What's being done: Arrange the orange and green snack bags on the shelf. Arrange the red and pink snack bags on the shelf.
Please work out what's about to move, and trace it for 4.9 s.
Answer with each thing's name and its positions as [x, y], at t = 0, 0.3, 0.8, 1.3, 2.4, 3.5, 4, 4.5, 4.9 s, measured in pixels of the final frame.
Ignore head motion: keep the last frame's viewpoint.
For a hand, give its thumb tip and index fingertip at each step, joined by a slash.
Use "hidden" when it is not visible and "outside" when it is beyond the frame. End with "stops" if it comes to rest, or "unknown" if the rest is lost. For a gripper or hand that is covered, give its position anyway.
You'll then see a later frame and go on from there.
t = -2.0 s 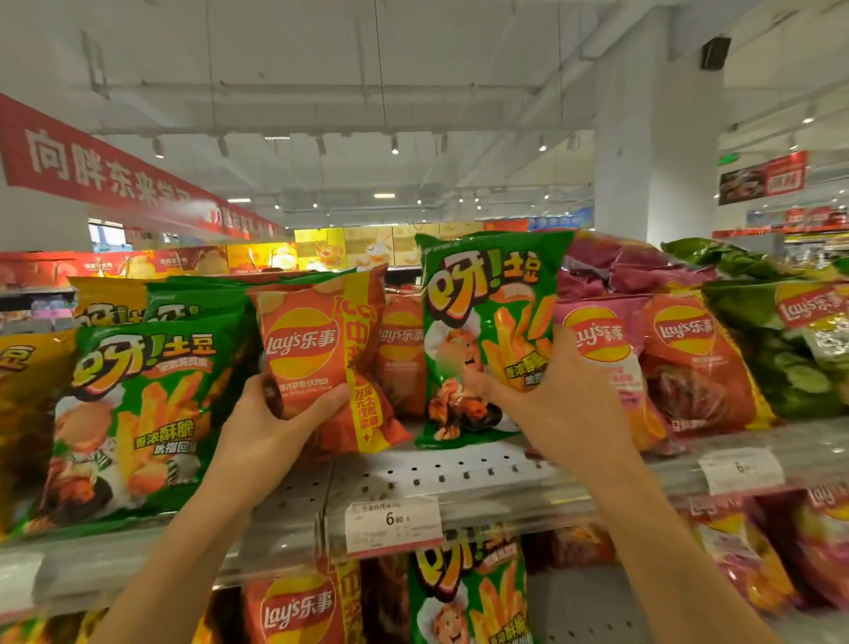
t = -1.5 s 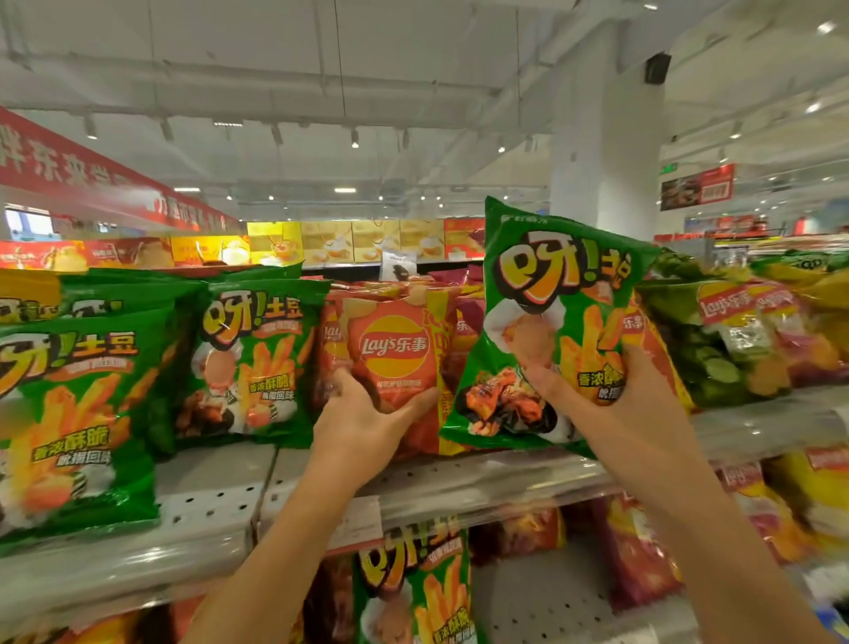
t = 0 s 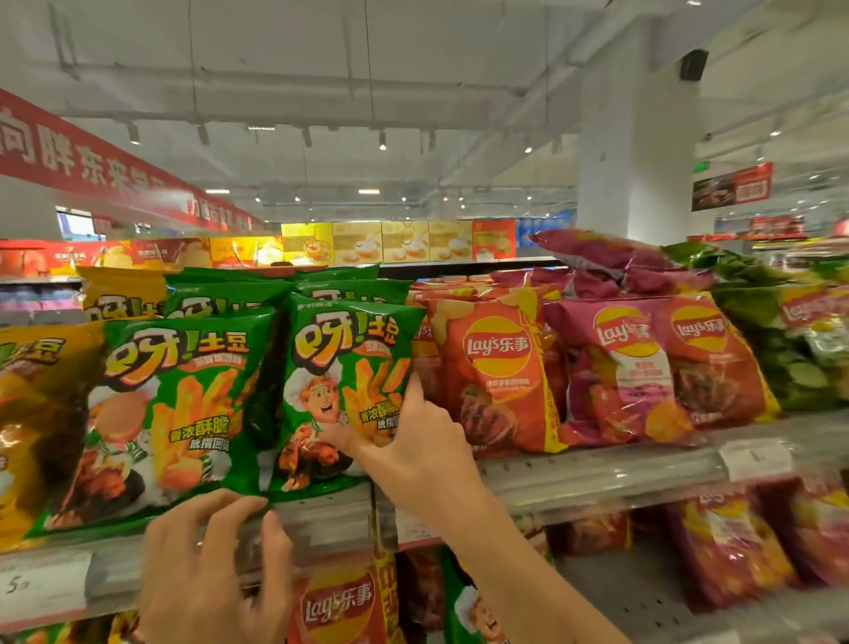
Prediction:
pink Lay's chip bag: [624, 369] [624, 369] [624, 369] [638, 369] [706, 350] [722, 354] stops
orange Lay's chip bag: [710, 359] [710, 359] [710, 359] [701, 358] outside [552, 376] [516, 375] stops
green cucumber Lay's bag: [803, 345] [803, 345] [803, 345] [803, 345] [803, 345] [803, 345] [803, 345] [806, 347] [826, 344]
left hand: [274, 514]/[261, 506] [422, 489]/[409, 480] [692, 373]/[574, 354] [706, 389]/[609, 370] [777, 362]/[649, 346] [595, 499]/[609, 495] [837, 392]/[838, 402] outside/[732, 337] outside/[797, 348]
right hand: [324, 424]/[410, 369] [470, 421]/[458, 410] [772, 353]/[776, 329] [709, 374]/[698, 363] outside [615, 396]/[610, 367] [841, 357]/[821, 370] outside outside

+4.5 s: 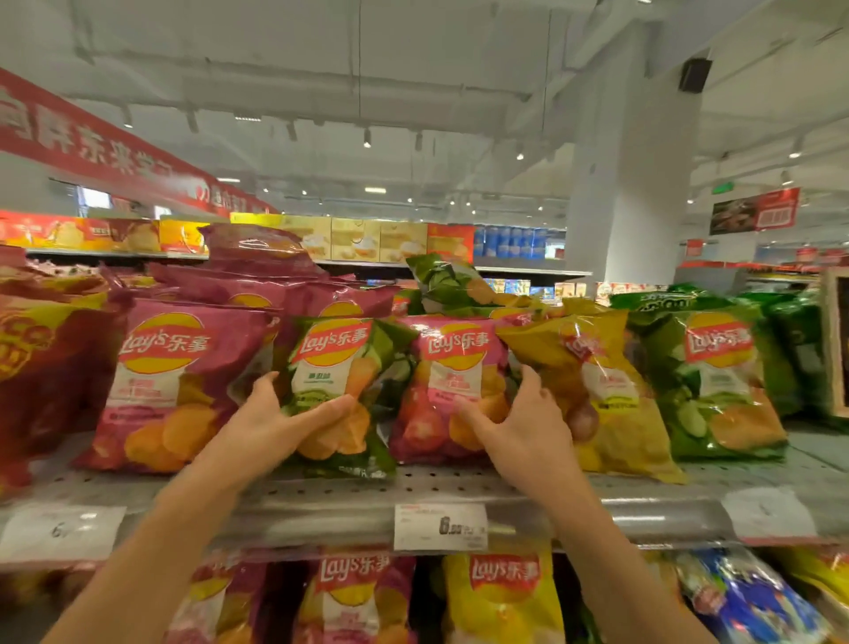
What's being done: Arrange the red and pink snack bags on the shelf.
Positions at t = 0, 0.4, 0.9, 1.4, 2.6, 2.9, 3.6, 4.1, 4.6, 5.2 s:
green cucumber Lay's bag: [338, 392] [328, 390] [316, 383] [455, 383] [457, 391] stops
pink tomato Lay's bag: [451, 388] [449, 389] [468, 354] [623, 328] [279, 391] stops
yellow classic Lay's bag: [597, 392] [597, 392] [597, 392] [597, 392] [597, 392] [597, 392] [597, 392] [600, 398] [676, 371] [697, 378]
green cucumber Lay's bag: [719, 378] [719, 378] [719, 378] [719, 378] [719, 378] [719, 378] [719, 378] [727, 385] outside [840, 347]
left hand: [351, 399]/[285, 369] [334, 405]/[313, 391] [327, 396]/[299, 384] [479, 396]/[432, 383] [156, 490]/[155, 490] [153, 465]/[155, 467] [675, 401]/[572, 361] [657, 410]/[591, 414] [735, 387]/[653, 372] [660, 443]/[620, 431]
right hand: [450, 398]/[519, 360] [437, 412]/[481, 381] [468, 398]/[494, 351] [613, 384]/[631, 346] [239, 430]/[336, 388] [275, 423]/[358, 385] [783, 405]/[779, 404] [717, 421]/[714, 406] outside [816, 405]/[796, 358]

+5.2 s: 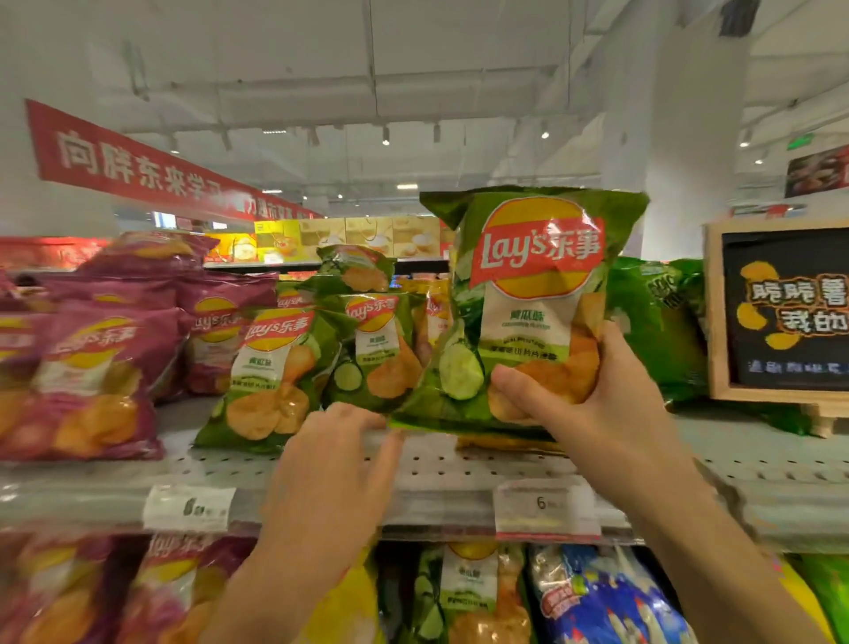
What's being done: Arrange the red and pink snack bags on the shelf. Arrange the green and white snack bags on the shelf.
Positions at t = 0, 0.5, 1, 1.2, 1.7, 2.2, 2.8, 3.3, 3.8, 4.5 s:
green cucumber Lay's bag: [524, 312] [365, 368] [372, 383] [372, 383] hidden hidden hidden hidden hidden hidden
left hand: [405, 426]/[391, 415] [272, 481]/[238, 408] [394, 459]/[389, 441] [645, 462]/[639, 443] outside outside outside outside outside outside
right hand: [495, 380]/[539, 329] [345, 406]/[403, 384] [485, 409]/[492, 403] [783, 464]/[774, 479] outside outside outside outside outside outside

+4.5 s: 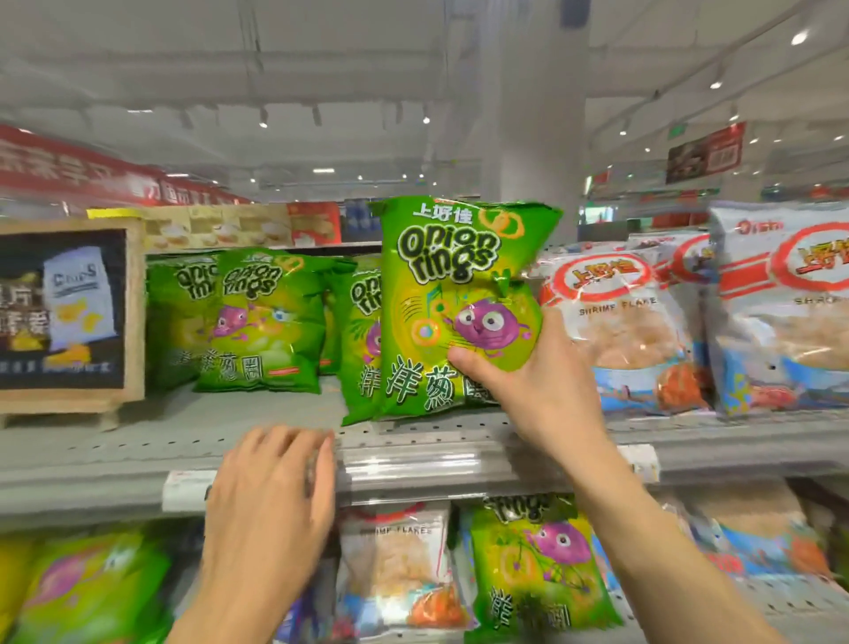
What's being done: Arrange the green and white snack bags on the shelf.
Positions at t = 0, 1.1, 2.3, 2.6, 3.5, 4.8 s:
green onion rings bag: [451, 305] [421, 338] stops
white shrimp flakes bag: [398, 568] [398, 568] [399, 556] [395, 559] [531, 546] [550, 550]
green onion rings bag: [537, 564] [537, 564] [533, 555] [533, 554] [706, 618] [370, 559]
left hand: [322, 447]/[321, 456] [364, 617]/[364, 598] [404, 592]/[361, 553] [397, 585]/[377, 562] [551, 573]/[514, 545] outside
right hand: [446, 353]/[511, 321] [573, 598]/[575, 588] [526, 577]/[572, 530] [525, 567]/[567, 546] outside/[715, 633] [374, 583]/[404, 551]

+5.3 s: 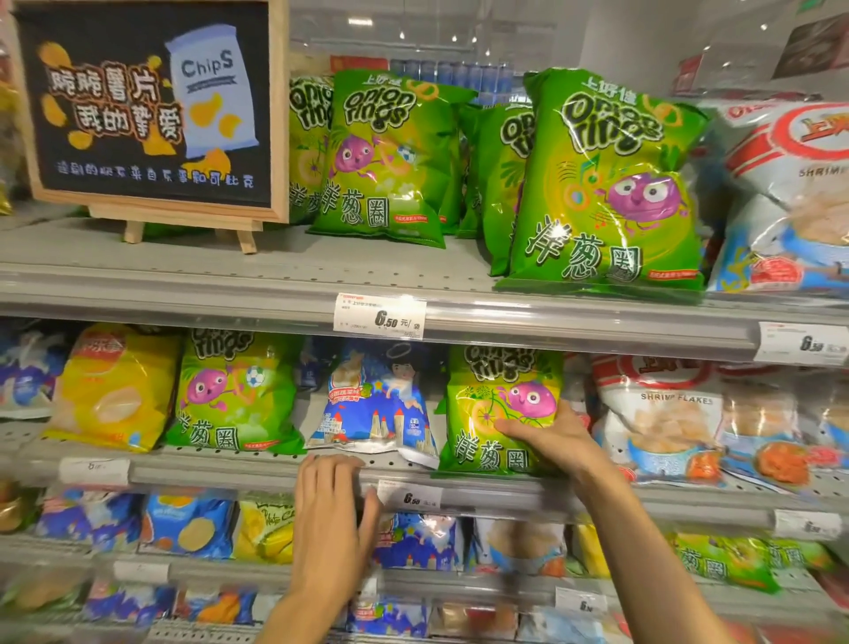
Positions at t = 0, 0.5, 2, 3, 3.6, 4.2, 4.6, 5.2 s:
green onion rings bag: [504, 409] [530, 414] stops
green onion rings bag: [236, 389] [236, 389] [257, 394] [374, 403] [419, 405] stops
blue Lonely God snack bag: [374, 402] [374, 402] [371, 398] [450, 443] [290, 428] [201, 389] [223, 394] [219, 395]
left hand: [371, 491]/[361, 473] [343, 484]/[343, 452] [237, 390]/[236, 374] [369, 408]/[352, 391] [135, 451]/[129, 438] [41, 445]/[39, 454] [49, 448]/[44, 455] [38, 454]/[46, 441]
right hand: [492, 427]/[527, 402] [479, 426]/[500, 404] [357, 401]/[408, 390] [423, 500]/[462, 473] [264, 484]/[318, 448] [190, 408]/[253, 391] [214, 417]/[269, 398] [222, 417]/[291, 386]

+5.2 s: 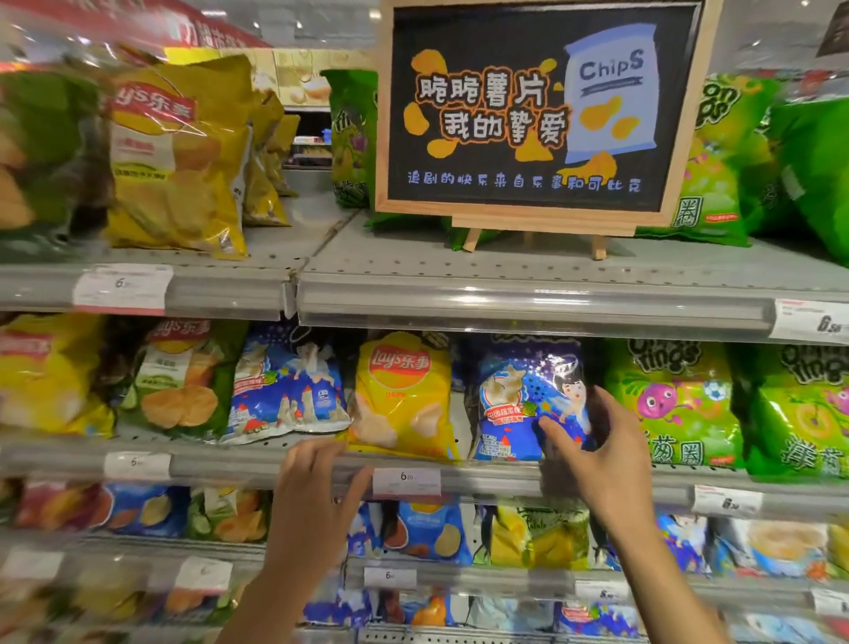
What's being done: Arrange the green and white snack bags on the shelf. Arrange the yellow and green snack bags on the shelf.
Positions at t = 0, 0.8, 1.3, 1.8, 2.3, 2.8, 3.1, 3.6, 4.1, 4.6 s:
blue Lonely God snack bag: [285, 385] [292, 386] [288, 387] [276, 378] [310, 387] [396, 390] [405, 391] [352, 393] stops
yellow and black Lay's bag: [402, 394] [394, 394] [392, 401] [407, 398] [509, 443] [524, 448] [534, 454] [433, 438] [277, 403] [281, 393]
left hand: [369, 467]/[349, 453] [271, 376]/[252, 371] [284, 387]/[277, 377] [275, 381]/[258, 353] [315, 409]/[300, 377] [406, 413]/[390, 380] [410, 424]/[391, 384] [364, 435]/[357, 396] [160, 462]/[170, 447] [167, 482]/[171, 450]
right hand: [540, 426]/[590, 393] [372, 397]/[439, 372] [377, 399]/[413, 383] [398, 383]/[428, 371] [492, 454]/[518, 437] [507, 465]/[543, 446] [517, 470]/[552, 450] [412, 454]/[449, 424] [257, 413]/[302, 388] [261, 395]/[306, 374]

